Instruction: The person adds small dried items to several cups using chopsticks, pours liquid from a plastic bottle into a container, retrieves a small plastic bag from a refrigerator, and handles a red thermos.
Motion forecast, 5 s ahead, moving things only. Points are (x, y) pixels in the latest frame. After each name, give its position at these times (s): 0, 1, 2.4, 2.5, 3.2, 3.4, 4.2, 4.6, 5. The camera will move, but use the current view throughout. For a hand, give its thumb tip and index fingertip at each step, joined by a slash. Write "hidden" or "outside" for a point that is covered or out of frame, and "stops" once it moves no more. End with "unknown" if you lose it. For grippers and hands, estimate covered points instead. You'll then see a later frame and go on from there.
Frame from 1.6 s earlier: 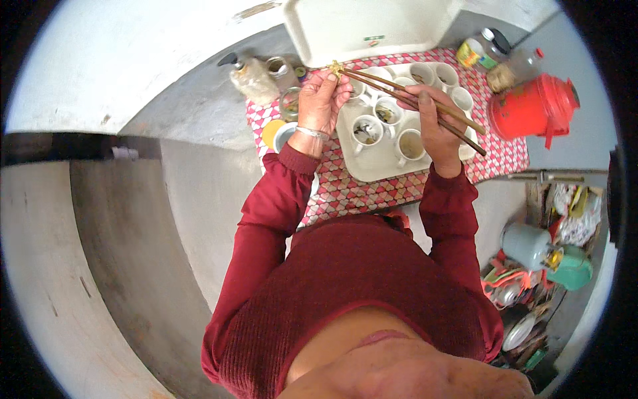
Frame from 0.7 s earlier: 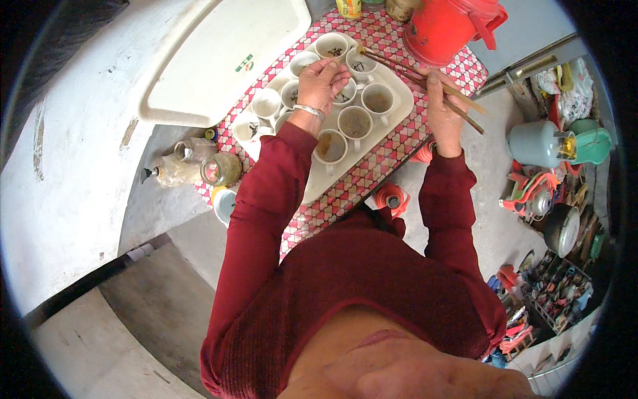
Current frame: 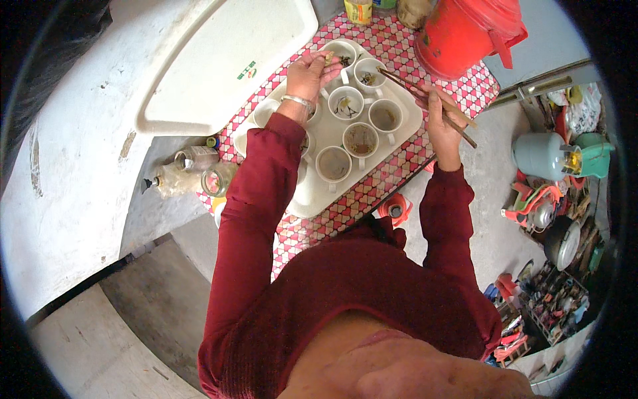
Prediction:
pair of wooden chopsticks: (427, 100) (424, 56) (409, 90) (399, 98) (393, 94) (389, 91) (314, 155) (260, 179) (162, 178)
small yellow dried flower: (329, 57) (266, 137) (256, 178) (253, 186) (241, 199) (240, 200) hidden hidden hidden
left hand: (322, 56)/(329, 55) (255, 139)/(264, 129) (246, 182)/(253, 169) (243, 190)/(250, 177) (232, 206)/(239, 192) (230, 206)/(238, 192) (198, 183)/(203, 175) (206, 175)/(211, 172) (203, 220)/(204, 212)
right hand: (434, 93)/(426, 86) (438, 55)/(428, 52) (421, 83)/(410, 82) (407, 90)/(398, 90) (398, 81)/(392, 87) (393, 76)/(390, 84) (354, 112)/(349, 112) (304, 128)/(300, 128) (176, 145)/(178, 142)

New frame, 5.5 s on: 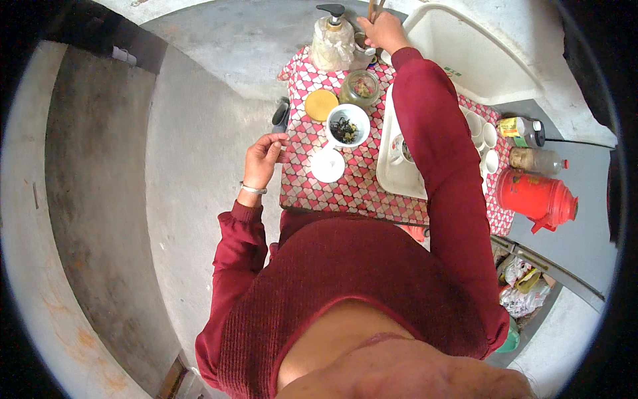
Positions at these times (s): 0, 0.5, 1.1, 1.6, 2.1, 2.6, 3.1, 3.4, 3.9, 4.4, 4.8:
yellow jar lid: (321, 105) (321, 105) (325, 103) (358, 78) (364, 83) stops
large clear plastic bottle: (535, 160) (535, 160) (535, 160) (535, 160) (535, 160) (535, 160) (535, 160) (533, 158) (532, 155) (549, 166) (498, 214)
red bottle cap: (564, 164) (564, 164) (564, 164) (564, 164) (564, 164) (564, 164) (564, 164) (568, 164) (575, 165) (584, 166) (561, 231)
left hand: (278, 142)/(286, 137) (284, 143)/(291, 138) (322, 120)/(324, 87) (355, 98)/(354, 54) (359, 98)/(363, 61) (330, 106)/(337, 72) (337, 121)/(333, 116) (344, 136)/(338, 110) (341, 145)/(350, 133) (388, 182)/(404, 166) (441, 240)/(475, 192)
right hand: (358, 20)/(369, 31) (389, 68)/(387, 65) (395, 142)/(387, 137) (396, 164)/(390, 158) (403, 177)/(398, 170) (435, 178)/(431, 171) (526, 156)/(537, 157) (557, 160)/(565, 163) (557, 152)/(559, 154) (582, 172)/(583, 178) (551, 225)/(554, 216)

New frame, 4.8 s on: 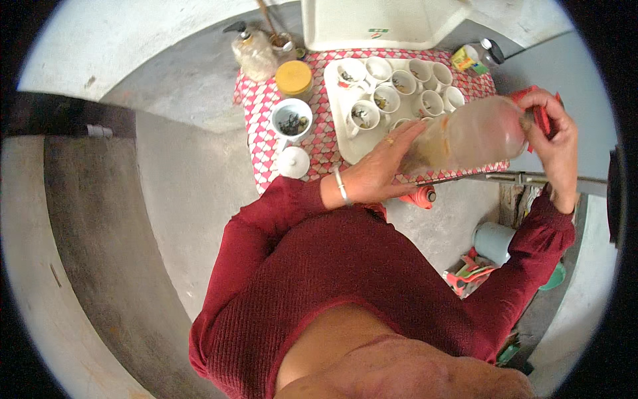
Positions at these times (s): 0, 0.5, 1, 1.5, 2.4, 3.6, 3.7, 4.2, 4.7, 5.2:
large clear plastic bottle: (464, 138) (398, 132) (374, 119) (386, 180) (361, 144) (360, 130) (359, 129) (361, 129) (363, 144) (354, 158)
red bottle cap: (541, 121) (385, 58) (329, 48) (304, 145) (256, 157) (245, 165) (245, 164) (243, 162) (244, 145) (284, 142)
left hand: (413, 189)/(423, 125) (389, 196)/(366, 124) (375, 178)/(343, 123) (314, 178)/(315, 138) (259, 146)/(271, 165) (248, 152)/(261, 171) (248, 152)/(263, 168) (247, 152)/(262, 168) (251, 143)/(266, 139) (289, 136)/(294, 135)
right hand: (527, 121)/(525, 109) (422, 125)/(420, 56) (374, 181)/(388, 121) (415, 204)/(391, 161) (393, 170)/(375, 119) (393, 156)/(378, 108) (392, 157)/(377, 107) (391, 158)/(378, 111) (383, 176)/(376, 129) (383, 188)/(375, 139)

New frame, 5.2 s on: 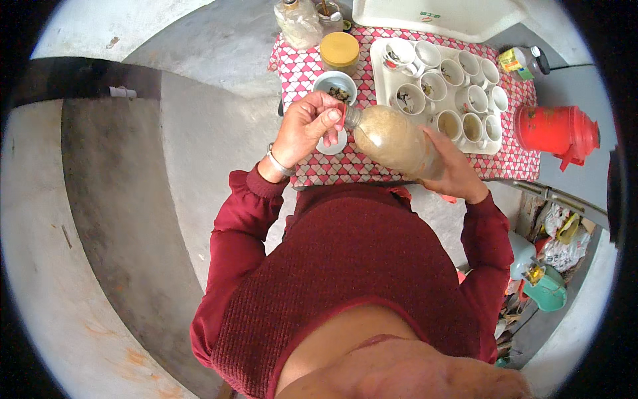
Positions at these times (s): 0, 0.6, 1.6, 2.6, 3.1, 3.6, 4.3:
large clear plastic bottle: (397, 143) (422, 178) (536, 84) (538, 93) (540, 98) (540, 98) hidden
red bottle cap: (341, 117) (474, 146) (561, 77) (567, 83) (570, 87) (570, 87) hidden
gray refrigerator door: hidden hidden hidden hidden (519, 300) (519, 300) (575, 178)
left hand: (338, 110)/(341, 110) (385, 136)/(390, 114) (350, 115)/(336, 82) (343, 237)/(360, 218) (410, 307)/(423, 298) (490, 304)/(489, 300) (544, 173)/(536, 181)
right hand: (423, 179)/(423, 128) (443, 213)/(426, 167) (520, 80)/(537, 90) (411, 275)/(404, 270) (403, 310)/(398, 304) (421, 323)/(420, 318) (490, 298)/(488, 294)

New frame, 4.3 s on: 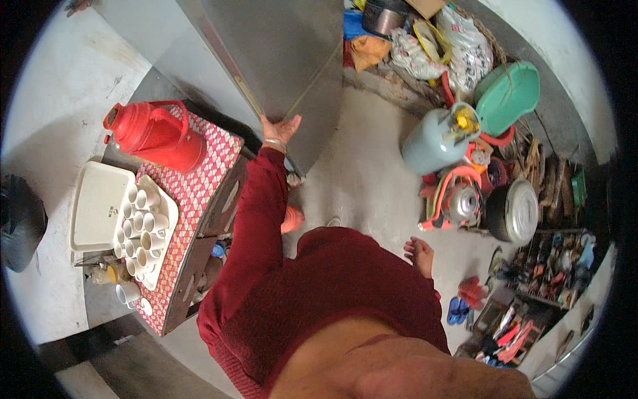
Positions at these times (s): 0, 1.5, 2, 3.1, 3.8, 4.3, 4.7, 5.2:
gray refrigerator door: (274, 55) outside (438, 5) outside (268, 88) stops
small plastic bag of dark dried items: hidden hidden hidden (228, 43) (265, 154) (310, 234) (291, 336) outside
left hand: (261, 114)/(287, 118) (352, 83)/(363, 84) outside (212, 40)/(222, 30) (258, 154)/(250, 152) (319, 232)/(285, 229) (297, 330)/(264, 341) (281, 398)/(273, 395)
right hand: (418, 240)/(412, 239) (422, 93)/(419, 83) (435, 89)/(433, 80) (398, 104)/(393, 86) (295, 137)/(276, 128) (315, 225)/(313, 217) (296, 331)/(281, 330) (269, 397)/(269, 398)

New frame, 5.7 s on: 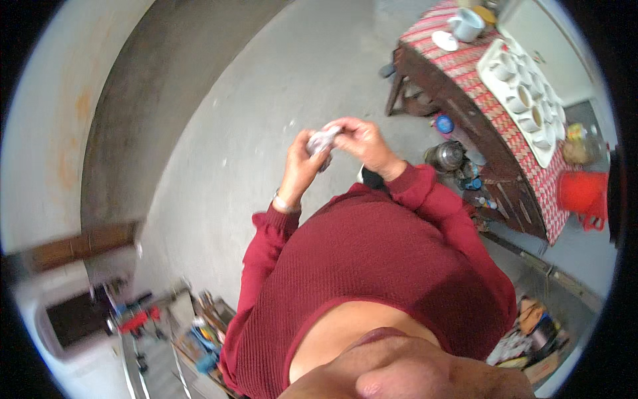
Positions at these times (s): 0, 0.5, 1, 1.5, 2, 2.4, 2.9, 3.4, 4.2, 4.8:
small plastic bag of dark dried items: (322, 145) (361, 38) (395, 7) (408, 6) (444, 24) (456, 22) (447, 14) (433, 2) (448, 12) (444, 21)
left hand: (327, 147)/(321, 141) (364, 39)/(365, 37) outside/(399, 4) (401, 2)/(407, 6) (429, 26)/(438, 24) (445, 17)/(452, 19) (442, 14)/(441, 14) outside/(440, 1) (431, 17)/(433, 19) (438, 20)/(443, 17)
right hand: (335, 139)/(328, 128) (368, 47)/(371, 34) (402, 8)/(405, 2) (416, 5)/(419, 2) (453, 26)/(453, 24) (471, 29)/(469, 27) (448, 14)/(454, 11) (456, 15)/(456, 7) (441, 5)/(446, 2) (441, 25)/(446, 18)

